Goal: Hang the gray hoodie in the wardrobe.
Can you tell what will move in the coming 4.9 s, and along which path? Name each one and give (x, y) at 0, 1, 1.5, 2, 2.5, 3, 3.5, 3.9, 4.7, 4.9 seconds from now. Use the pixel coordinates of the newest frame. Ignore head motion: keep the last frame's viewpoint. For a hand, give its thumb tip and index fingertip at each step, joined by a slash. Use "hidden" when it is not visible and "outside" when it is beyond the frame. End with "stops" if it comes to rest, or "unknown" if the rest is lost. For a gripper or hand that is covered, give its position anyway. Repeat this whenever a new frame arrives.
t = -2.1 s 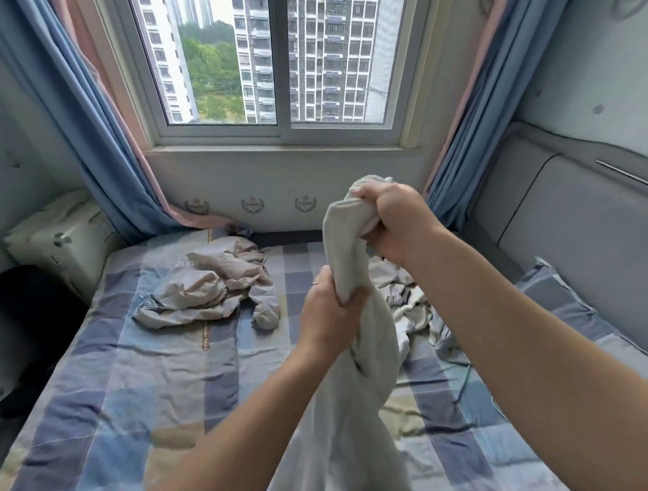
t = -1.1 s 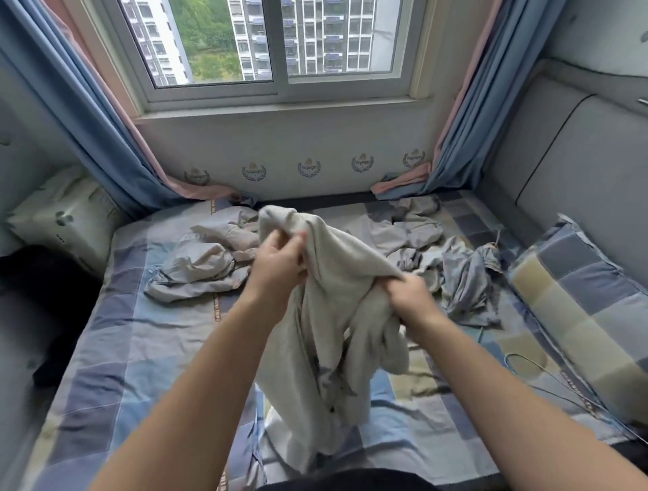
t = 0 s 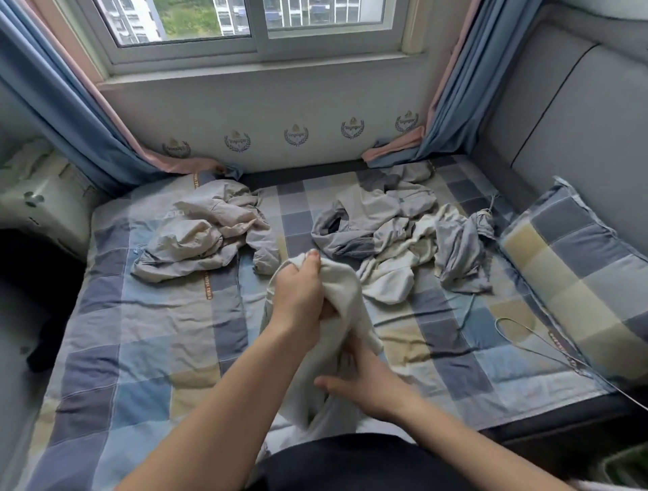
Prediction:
light gray zip hoodie with blue lettering: (326, 349) (385, 319) (363, 344) (347, 324) (338, 302) (382, 341) (405, 347) (424, 360) (347, 385) (319, 392)
left hand: (315, 251)/(325, 266) (386, 321)/(374, 291) (346, 266)/(352, 290) (326, 248)/(339, 257) (312, 242)/(325, 246) (381, 325)/(358, 295) (362, 303)/(378, 312) (382, 325)/(397, 318) (304, 340)/(314, 348) (267, 368)/(272, 376)
right hand: (312, 384)/(330, 343) (383, 195)/(380, 213) (396, 241)/(388, 237) (349, 356)/(360, 340) (391, 327)/(388, 332) (395, 260)/(380, 259) (420, 283)/(418, 230) (454, 363)/(451, 391) (407, 379)/(411, 375) (401, 386)/(414, 377)

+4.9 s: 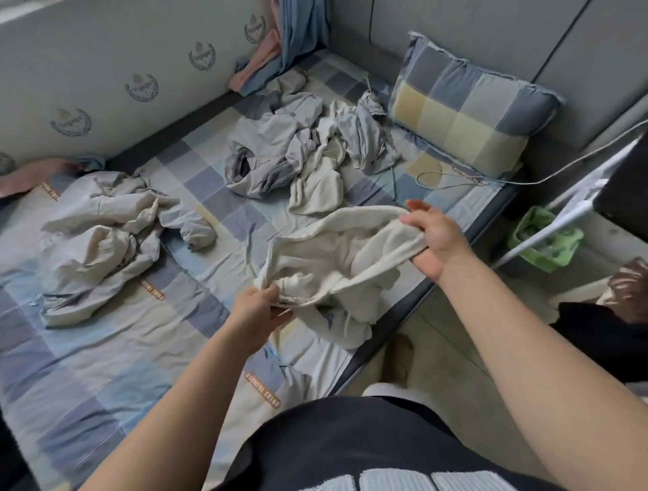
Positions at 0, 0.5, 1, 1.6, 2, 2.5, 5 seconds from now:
light gray zip hoodie with blue lettering: (336, 271) (333, 296) (433, 332) outside outside hidden hidden
left hand: (278, 289)/(285, 292) (267, 338)/(283, 329) (373, 338)/(370, 303) outside outside unknown
right hand: (398, 220)/(405, 205) (421, 219)/(438, 207) (583, 259)/(619, 255) unknown

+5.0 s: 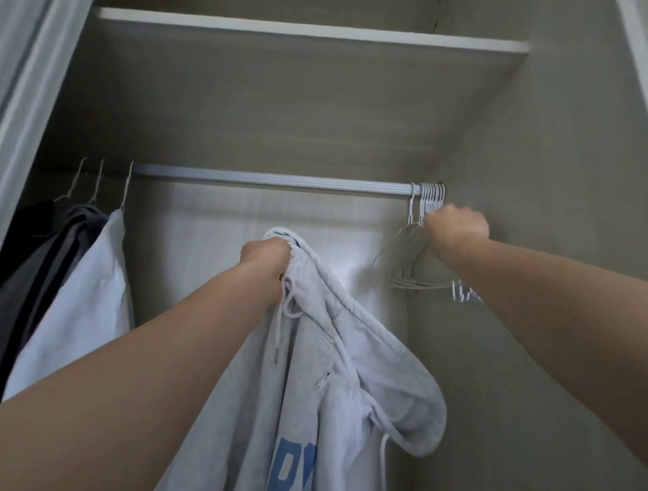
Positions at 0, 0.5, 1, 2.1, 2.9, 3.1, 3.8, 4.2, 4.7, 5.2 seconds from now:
light gray zip hoodie with blue lettering: hidden (338, 400) outside hidden hidden hidden hidden hidden hidden hidden
white wire hanger: (413, 238) (427, 225) (643, 194) hidden hidden hidden hidden hidden hidden hidden
right hand: (448, 231)/(440, 222) (445, 224)/(455, 217) outside unknown

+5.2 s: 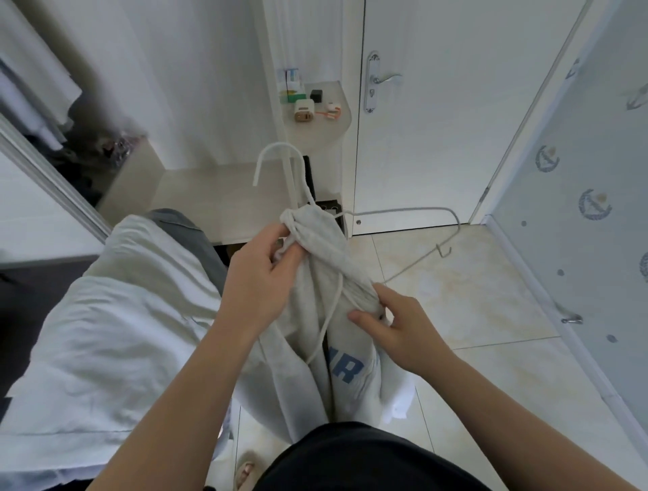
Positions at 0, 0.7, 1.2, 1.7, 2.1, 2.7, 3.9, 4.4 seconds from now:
light gray zip hoodie with blue lettering: (324, 339) (321, 343) (326, 356) (349, 344) (350, 346) (347, 320) (349, 355) (332, 353)
white wire hanger: (329, 233) (287, 280) (336, 279) (358, 273) (363, 288) (369, 264) (366, 283) (347, 294)
left hand: (301, 235)/(307, 238) (253, 281)/(269, 279) (313, 290)/(311, 314) (249, 247)/(251, 262) (266, 228)/(272, 238) (337, 290)/(326, 299) (287, 265)/(286, 254) (304, 308)/(289, 305)
right hand: (351, 311)/(349, 307) (404, 303)/(399, 294) (364, 279)/(356, 283) (385, 300)/(368, 291) (354, 312)/(388, 300) (353, 236)/(374, 262) (347, 267)/(383, 285) (341, 285)/(372, 301)

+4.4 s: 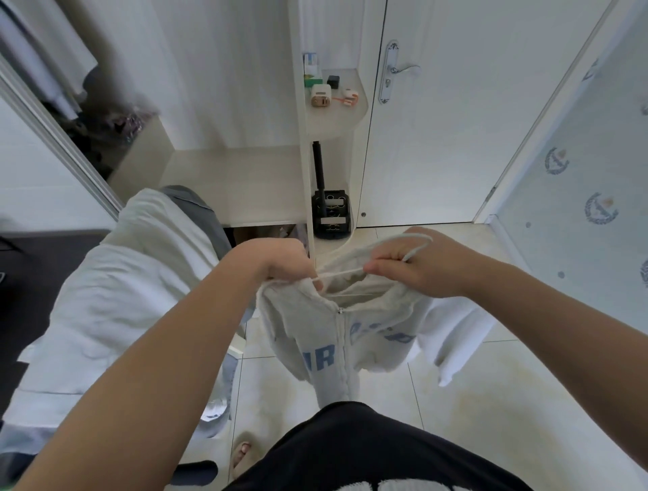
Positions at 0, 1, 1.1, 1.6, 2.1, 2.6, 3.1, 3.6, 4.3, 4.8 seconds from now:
light gray zip hoodie with blue lettering: (349, 329) (344, 298) (337, 292) (335, 284) (360, 265) (363, 247) (332, 193) outside outside outside
white wire hanger: (370, 271) (346, 207) (330, 191) (319, 149) (350, 131) (390, 83) (338, 11) outside outside outside
left hand: (322, 285)/(306, 283) (290, 203)/(286, 200) (269, 189)/(268, 183) (263, 163)/(265, 158) (280, 142)/(287, 140) (254, 69)/(252, 103) outside/(221, 27) outside outside outside
right hand: (365, 262)/(395, 279) (392, 236)/(395, 209) (411, 247)/(412, 234) (447, 174)/(461, 201) (421, 120)/(423, 115) (446, 89)/(447, 108) (400, 60)/(384, 76) outside outside outside

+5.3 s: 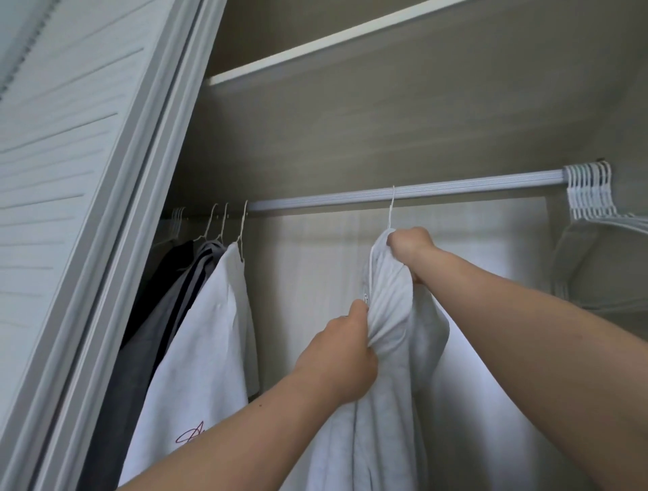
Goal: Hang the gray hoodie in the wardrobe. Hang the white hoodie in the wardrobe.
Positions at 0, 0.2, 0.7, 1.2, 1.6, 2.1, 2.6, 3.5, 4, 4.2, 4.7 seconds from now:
light gray zip hoodie with blue lettering: (383, 380) (380, 394) (332, 405) (230, 387) (193, 411) outside hidden hidden hidden hidden hidden
white wire hanger: (389, 233) (387, 235) (353, 242) (249, 246) (241, 244) (241, 244) hidden hidden hidden hidden hidden
left hand: (363, 342)/(363, 327) (349, 364)/(350, 351) (254, 376)/(261, 362) (189, 364)/(198, 352) (166, 372)/(174, 349) unknown
right hand: (392, 239)/(390, 245) (361, 265)/(374, 260) (321, 291)/(335, 263) (250, 286)/(248, 272) (217, 291)/(236, 276) unknown

